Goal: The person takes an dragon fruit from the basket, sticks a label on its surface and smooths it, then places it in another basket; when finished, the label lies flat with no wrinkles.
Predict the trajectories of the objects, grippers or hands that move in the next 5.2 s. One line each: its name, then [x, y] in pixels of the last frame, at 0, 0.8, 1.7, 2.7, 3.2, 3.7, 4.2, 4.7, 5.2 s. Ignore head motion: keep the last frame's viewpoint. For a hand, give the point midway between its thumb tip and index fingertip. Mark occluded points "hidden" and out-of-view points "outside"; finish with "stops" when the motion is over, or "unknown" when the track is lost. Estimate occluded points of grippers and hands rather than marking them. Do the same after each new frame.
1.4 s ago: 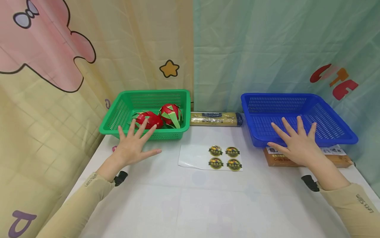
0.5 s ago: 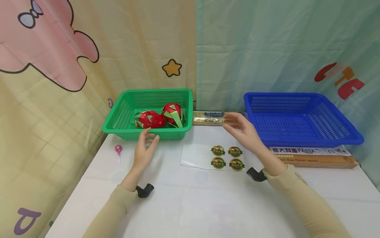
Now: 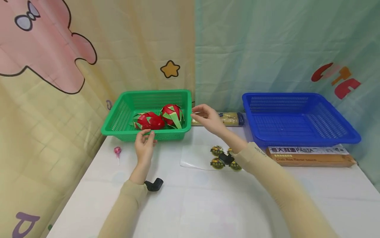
pink-red dragon fruit with long green leaves: [172, 114] [171, 115] [171, 115] [171, 115] [173, 117] [176, 109] [207, 139] [228, 172] [212, 191]
left hand: [150, 131] [150, 131] [151, 132] [151, 132] [151, 132] [151, 132] [157, 132] [207, 169] [216, 189]
right hand: [191, 113] [169, 118] [169, 119] [171, 115] [176, 110] [186, 102] [222, 133] [234, 168] [203, 184]

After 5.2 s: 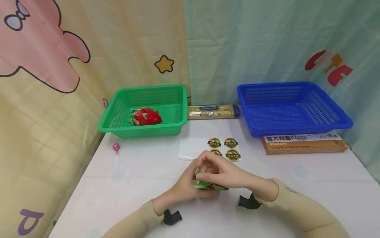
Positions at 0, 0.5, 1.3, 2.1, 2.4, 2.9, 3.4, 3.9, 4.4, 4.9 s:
left hand: [213, 179] [204, 177] [201, 181] [198, 181] [193, 176] [198, 148] [207, 140] [208, 142] stops
right hand: [199, 175] [215, 179] [219, 182] [219, 182] [221, 179] [219, 147] [215, 141] [215, 141] [214, 140] [218, 138]

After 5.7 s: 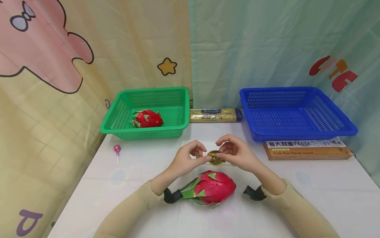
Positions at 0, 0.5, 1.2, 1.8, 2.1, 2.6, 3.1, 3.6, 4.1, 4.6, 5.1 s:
pink-red dragon fruit with long green leaves: [213, 188] [213, 188] [211, 186] [212, 181] [212, 181] [211, 178] [212, 178] [212, 180] stops
round gold and black label sticker: [216, 157] [220, 174] [223, 186] [221, 178] stops
left hand: [207, 156] [211, 176] [215, 192] [212, 180] [213, 183] [213, 173] [212, 172] [212, 172] [215, 170] stops
right hand: [216, 151] [225, 171] [225, 181] [223, 176] [222, 176] [222, 174] [222, 170] [214, 170] [214, 169] [216, 169] [217, 167]

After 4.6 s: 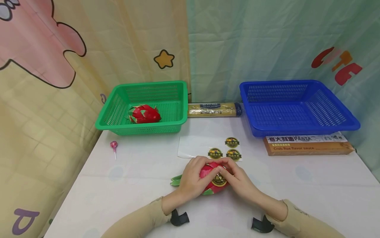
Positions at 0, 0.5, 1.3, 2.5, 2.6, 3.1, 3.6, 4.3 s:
round gold and black label sticker: [219, 177] [219, 176] [218, 174] [216, 169] [216, 170] [217, 170] [217, 171] [218, 173]

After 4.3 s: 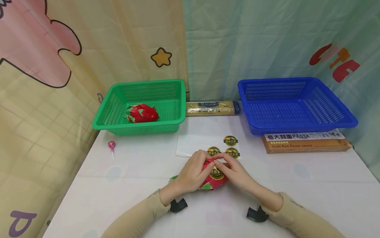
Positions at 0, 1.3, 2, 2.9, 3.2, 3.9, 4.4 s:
pink-red dragon fruit with long green leaves: [211, 175] [212, 175] [222, 155] [274, 102] [278, 100] [270, 112] [267, 112]
round gold and black label sticker: [217, 172] [217, 172] [231, 157] [285, 107] [287, 103] [275, 113] [272, 112]
left hand: [211, 163] [211, 164] [215, 150] [249, 121] [252, 120] stops
right hand: [212, 161] [212, 169] [227, 155] [284, 104] [286, 100] [276, 111] [273, 111]

